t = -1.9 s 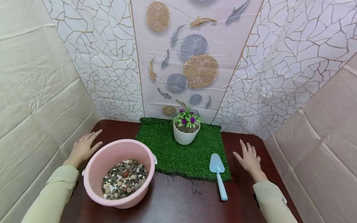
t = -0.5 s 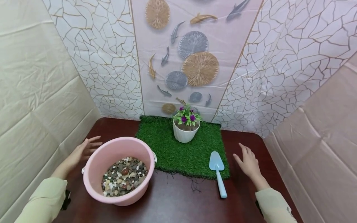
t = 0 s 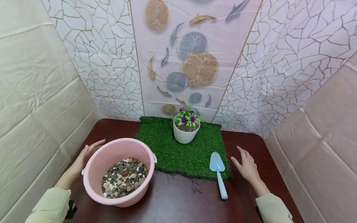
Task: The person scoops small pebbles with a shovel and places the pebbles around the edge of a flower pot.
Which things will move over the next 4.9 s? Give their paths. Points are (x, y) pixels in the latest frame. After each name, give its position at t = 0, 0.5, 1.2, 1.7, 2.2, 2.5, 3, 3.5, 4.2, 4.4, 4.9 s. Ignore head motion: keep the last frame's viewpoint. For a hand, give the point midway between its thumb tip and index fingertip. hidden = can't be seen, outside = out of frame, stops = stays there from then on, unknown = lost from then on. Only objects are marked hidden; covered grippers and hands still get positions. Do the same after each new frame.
pink plastic bucket: (119, 172) (119, 172) (121, 173) (133, 175) (140, 178) (148, 181) (160, 185) (174, 187) (177, 188) stops
left hand: (102, 142) (112, 144) (115, 148) (123, 151) (129, 153) (135, 155) (143, 159) (156, 162) (159, 164) (157, 163) (155, 169)

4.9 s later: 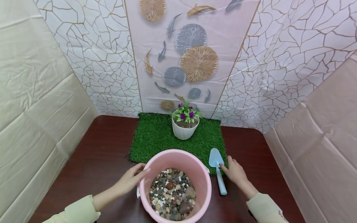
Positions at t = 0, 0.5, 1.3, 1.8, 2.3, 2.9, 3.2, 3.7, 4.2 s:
light blue shovel: (217, 166) (217, 166) (217, 166) (218, 165) (218, 164) (221, 155) (221, 152) (220, 146) (219, 145)
right hand: (226, 163) (223, 171) (221, 175) (224, 173) (227, 172) (229, 164) (230, 160) (231, 154) (231, 153)

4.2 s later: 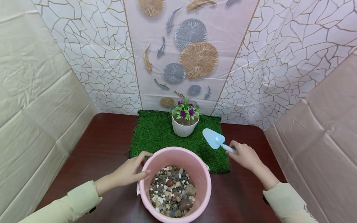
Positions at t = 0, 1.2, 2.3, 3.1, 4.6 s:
pink plastic bucket: (175, 185) (175, 185) (176, 183) (181, 181) (182, 182)
light blue shovel: (219, 142) (203, 150) (193, 162) (194, 166) (186, 177)
left hand: (156, 162) (158, 158) (159, 156) (164, 154) (164, 154)
right hand: (231, 150) (221, 156) (212, 166) (211, 167) (201, 176)

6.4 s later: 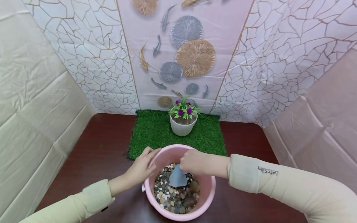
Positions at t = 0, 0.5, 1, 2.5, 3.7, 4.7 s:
light blue shovel: (179, 175) (178, 175) (172, 177) (173, 176) (179, 174) (188, 161)
scoop of small pebbles: hidden hidden hidden hidden (164, 180) (173, 164)
right hand: (191, 169) (192, 168) (185, 171) (186, 170) (194, 168) (206, 158)

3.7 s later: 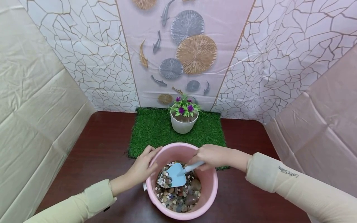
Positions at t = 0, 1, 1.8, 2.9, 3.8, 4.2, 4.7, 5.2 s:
light blue shovel: (181, 173) (190, 160) (198, 148) (207, 131) (209, 125) (211, 124) (210, 121) (205, 119)
scoop of small pebbles: (165, 180) (175, 163) (182, 149) (193, 127) (195, 121) (198, 119) (197, 117) (193, 118)
right hand: (196, 167) (208, 157) (217, 145) (224, 132) (223, 127) (223, 126) (221, 122) (216, 120)

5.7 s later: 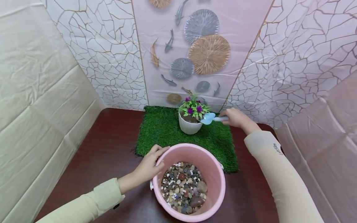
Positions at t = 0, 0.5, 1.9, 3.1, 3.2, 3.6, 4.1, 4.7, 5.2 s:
light blue shovel: (213, 119) (212, 117) (214, 113) (220, 127) (218, 128) (209, 144) (202, 163) (195, 179) (195, 184)
right hand: (224, 119) (222, 118) (225, 114) (238, 129) (238, 130) (230, 145) (223, 164) (214, 178) (208, 183)

